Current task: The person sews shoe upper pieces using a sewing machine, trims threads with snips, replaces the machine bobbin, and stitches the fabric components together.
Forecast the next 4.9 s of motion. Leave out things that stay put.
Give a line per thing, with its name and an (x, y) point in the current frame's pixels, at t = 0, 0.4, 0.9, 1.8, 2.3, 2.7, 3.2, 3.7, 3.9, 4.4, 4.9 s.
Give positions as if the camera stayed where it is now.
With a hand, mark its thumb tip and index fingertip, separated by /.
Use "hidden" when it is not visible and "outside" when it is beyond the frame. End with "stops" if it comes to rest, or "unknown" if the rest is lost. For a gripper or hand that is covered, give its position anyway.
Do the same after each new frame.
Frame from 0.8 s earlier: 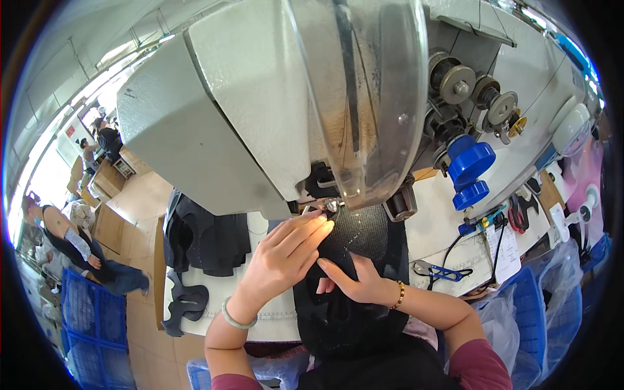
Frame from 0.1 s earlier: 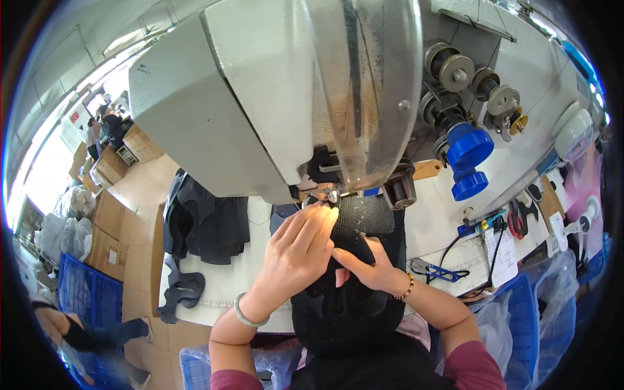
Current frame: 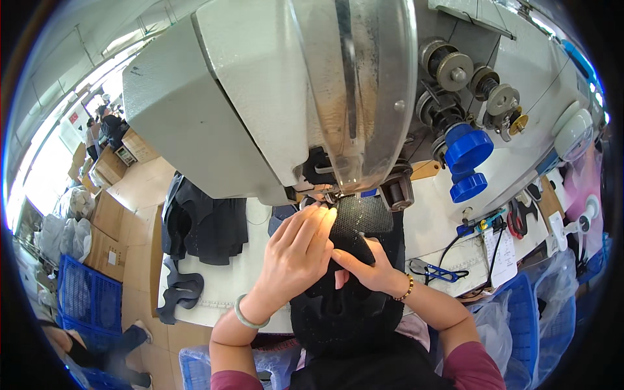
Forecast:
black mesh shoe upper with overlay: (353, 234) (348, 234) (349, 238) (350, 236) (349, 231) (339, 234) (320, 244) (321, 241) (319, 239) (325, 235) (332, 247)
left hand: (320, 236)/(332, 216) (314, 236)/(327, 216) (316, 246)/(326, 219) (325, 239)/(330, 213) (330, 235)/(331, 213) (317, 237)/(326, 216) (300, 234)/(311, 220) (301, 231)/(310, 221) (304, 226)/(316, 215) (309, 229)/(322, 212) (321, 236)/(318, 228)
right hand: (336, 257)/(329, 256) (343, 252)/(336, 251) (324, 257)/(318, 242) (335, 252)/(328, 247) (336, 250)/(332, 246) (341, 241)/(336, 231) (330, 244)/(328, 238) (332, 244)/(328, 237) (333, 241)/(329, 238) (332, 246)/(331, 257) (345, 239)/(339, 254)

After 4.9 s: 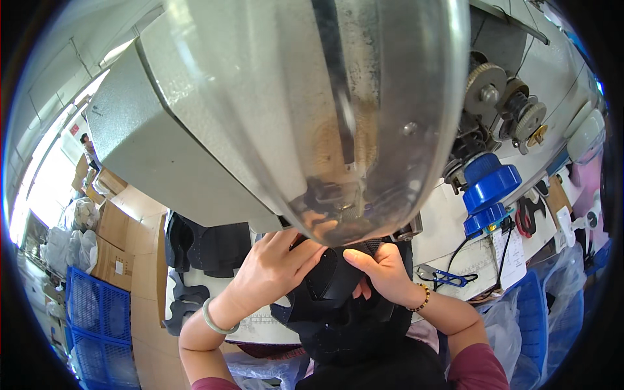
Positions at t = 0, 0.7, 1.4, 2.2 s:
black mesh shoe upper with overlay: (333, 263) (342, 252) (370, 246) (362, 254)
left hand: (322, 253)/(319, 244) (328, 247)/(331, 232) (337, 247)/(334, 226) (324, 269)/(336, 258)
right hand: (347, 254)/(342, 268) (355, 237)/(343, 252) (364, 214)/(361, 216) (385, 235)/(378, 248)

